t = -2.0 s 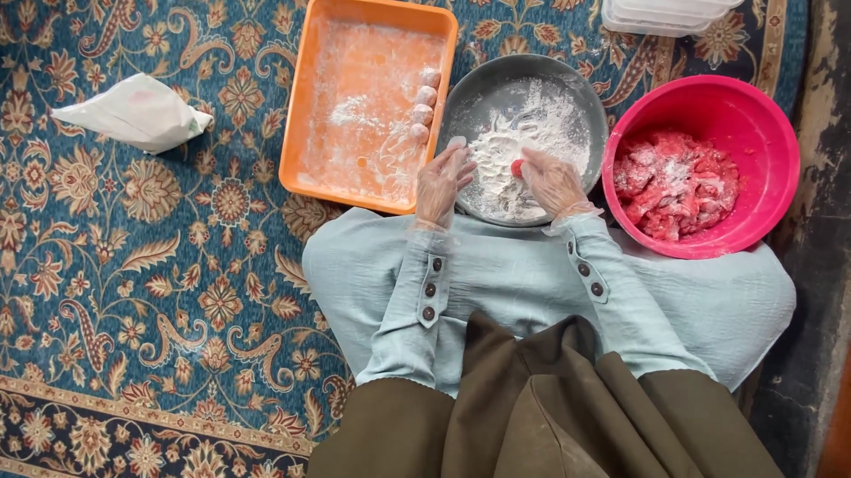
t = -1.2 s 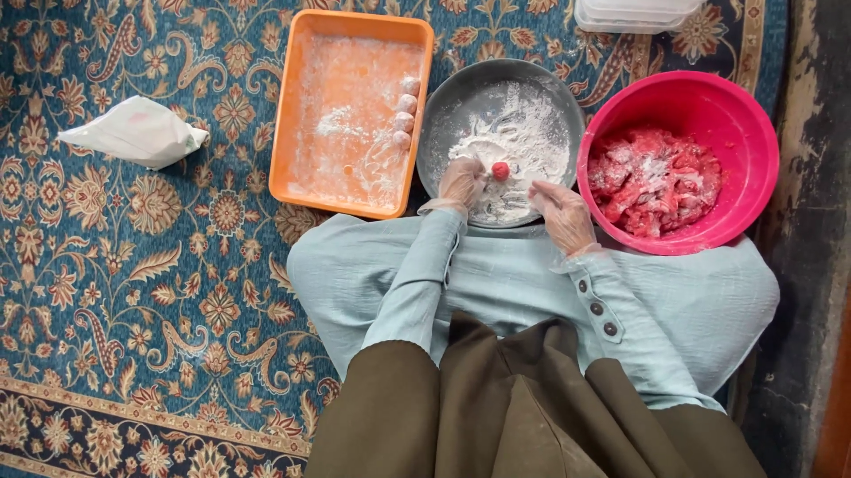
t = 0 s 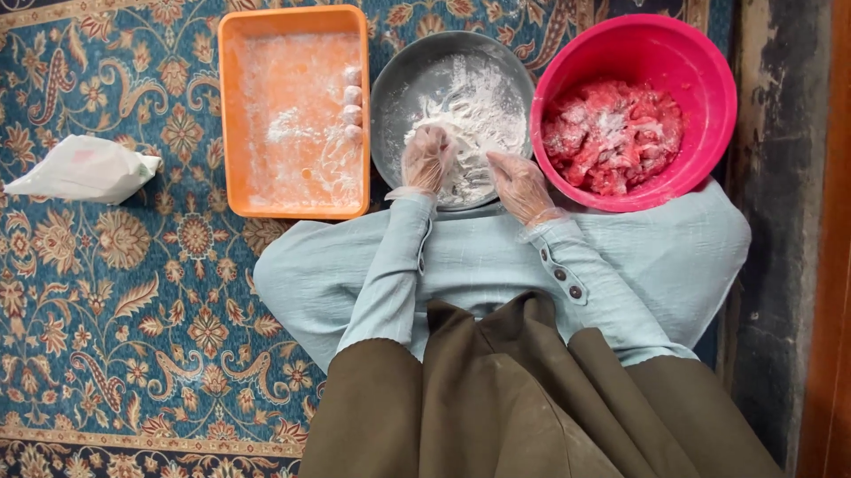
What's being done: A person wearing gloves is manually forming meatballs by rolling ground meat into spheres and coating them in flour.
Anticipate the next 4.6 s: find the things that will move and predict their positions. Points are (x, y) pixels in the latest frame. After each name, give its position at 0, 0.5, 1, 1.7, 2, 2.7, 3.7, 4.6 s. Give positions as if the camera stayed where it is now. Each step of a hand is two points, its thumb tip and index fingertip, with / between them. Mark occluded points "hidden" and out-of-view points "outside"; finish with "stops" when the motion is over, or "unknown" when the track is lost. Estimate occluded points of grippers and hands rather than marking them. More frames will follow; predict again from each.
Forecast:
left hand: (454, 143)/(445, 143) (454, 148)/(447, 141) (447, 146)/(443, 136) (445, 141)/(443, 137) (450, 144)/(443, 141) (446, 147)/(440, 138) (412, 131)/(403, 123) (419, 131)/(412, 123)
right hand: (493, 167)/(484, 156) (495, 169)/(482, 158) (475, 172)/(457, 154) (478, 177)/(460, 158) (479, 178)/(459, 161) (457, 117)/(446, 100) (460, 147)/(465, 133) (497, 152)/(492, 143)

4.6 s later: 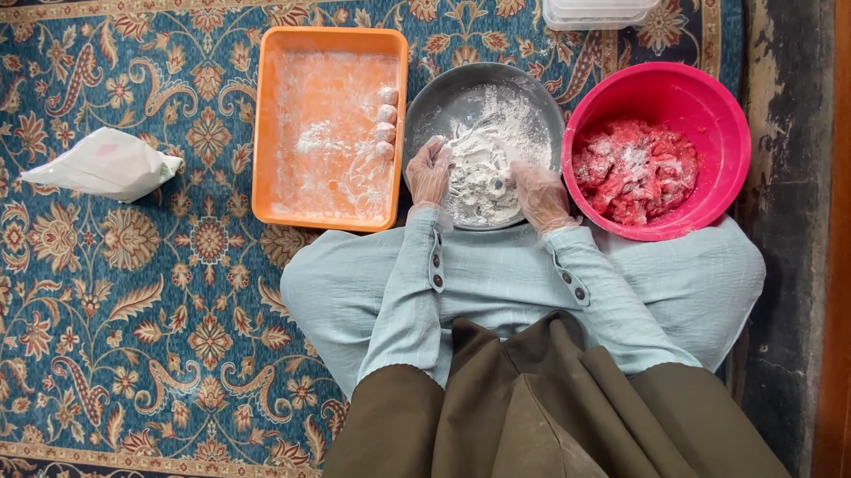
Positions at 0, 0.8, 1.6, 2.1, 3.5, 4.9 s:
small meatball: (440, 143) hidden hidden hidden (398, 150) (398, 150)
left hand: (447, 150)/(441, 143) (500, 176)/(493, 170) (404, 133)/(399, 121) (392, 158)/(384, 161) (463, 151)/(458, 138) (616, 168)/(618, 133)
right hand: (517, 176)/(512, 167) (519, 181)/(512, 171) (519, 188)/(517, 176) (519, 187)/(518, 175) (580, 162)/(583, 135) (622, 150)/(627, 137)

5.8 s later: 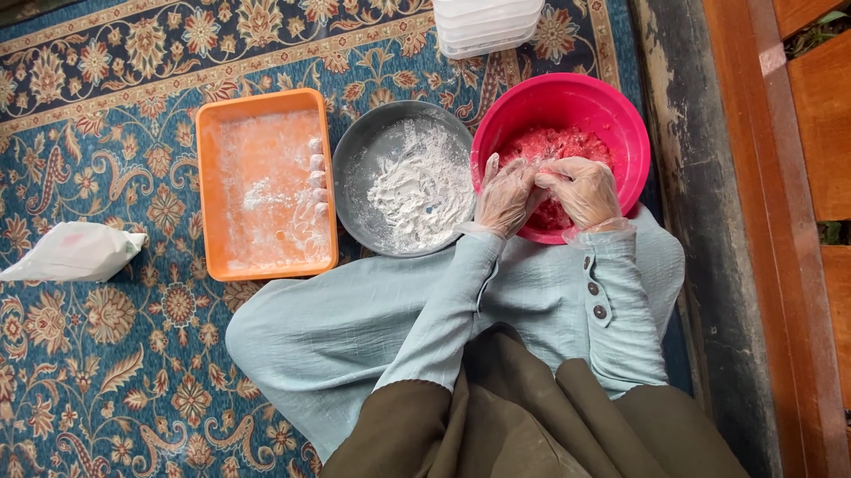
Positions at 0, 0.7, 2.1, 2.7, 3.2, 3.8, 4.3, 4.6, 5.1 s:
piece of red ground meat: (552, 177) (548, 178) (438, 227) (438, 220) (413, 221) (435, 229) (440, 222) (440, 216) (428, 222)
left hand: (546, 191)/(540, 169) (541, 188)/(532, 189) (441, 237)/(441, 228) (420, 225)/(423, 221) (427, 225)/(422, 211) (434, 231)/(433, 227) (424, 225)/(423, 223) (427, 221)/(428, 213) (433, 230)/(427, 212)
right hand: (536, 182)/(540, 170) (551, 170)/(556, 163) (441, 234)/(438, 218) (455, 214)/(457, 202) (435, 237)/(421, 213) (435, 237)/(430, 226) (456, 224)/(455, 211) (445, 217)/(444, 203) (435, 238)/(430, 203)

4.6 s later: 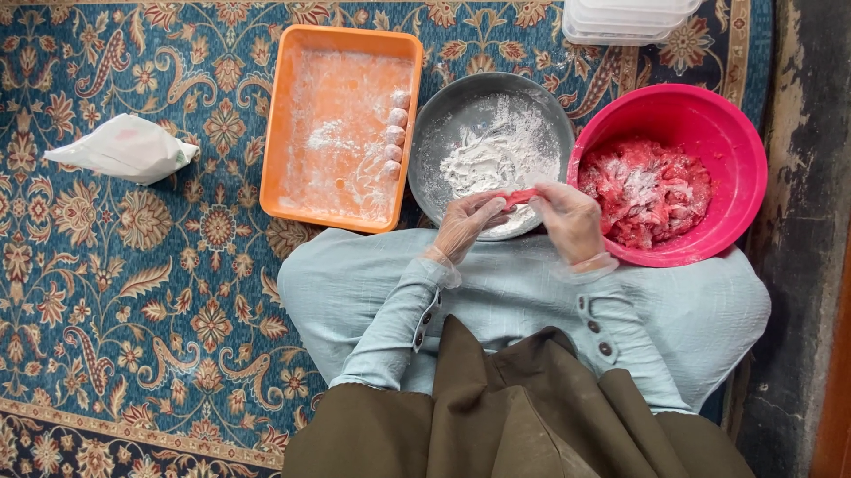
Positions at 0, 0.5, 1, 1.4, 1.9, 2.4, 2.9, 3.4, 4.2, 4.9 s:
piece of red ground meat: (519, 198) (504, 201) (508, 213) (511, 208) (519, 199) (500, 198) (506, 211) (515, 207) (494, 192) (505, 209)
left hand: (503, 200)/(504, 192) (506, 211)/(502, 190) (508, 212)/(505, 206) (503, 204)/(499, 199) (504, 200)/(507, 193) (508, 205)/(500, 190) (509, 214)/(507, 207) (501, 205)/(499, 202) (501, 200)/(498, 188) (509, 215)/(509, 209)
right hand: (526, 200)/(528, 186) (507, 220)/(516, 182) (510, 221)/(502, 203) (529, 213)/(525, 200) (533, 197)/(533, 189) (512, 213)/(517, 182) (509, 224)/(506, 206) (530, 213)/(531, 202) (507, 228)/(499, 197) (508, 226)/(507, 200)

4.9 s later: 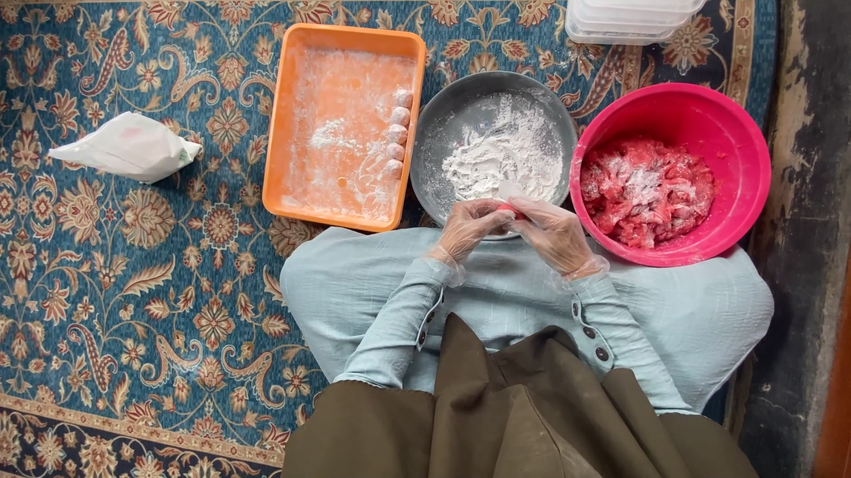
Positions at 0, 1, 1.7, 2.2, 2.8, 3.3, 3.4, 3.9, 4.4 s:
piece of red ground meat: (507, 208) (521, 196) (508, 212) (508, 209) (519, 201) (498, 193) (497, 194) (507, 210) (516, 207)
left hand: (511, 214)/(511, 208) (504, 199)/(506, 192) (519, 226)/(518, 206) (508, 211)/(504, 205) (505, 203)/(504, 198) (509, 205)/(504, 186) (509, 206)/(502, 187) (511, 215)/(511, 211) (504, 208)/(500, 202)
right hand: (510, 225)/(509, 199) (533, 199)/(537, 188) (510, 227)/(501, 201) (524, 221)/(523, 204) (534, 207)/(535, 194) (505, 233)/(508, 179) (512, 230)/(520, 173) (510, 224)/(509, 205) (528, 217)/(534, 199)

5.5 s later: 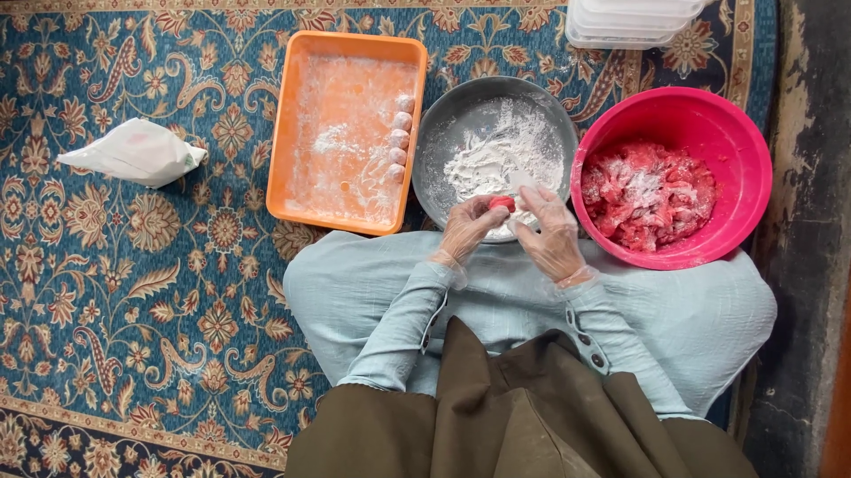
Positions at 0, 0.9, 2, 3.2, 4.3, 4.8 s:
right hand: (511, 223)/(523, 185) (524, 221)/(523, 204) (507, 227)/(508, 191) (515, 223)/(513, 203) (515, 218)/(509, 185) (515, 219)/(512, 194)

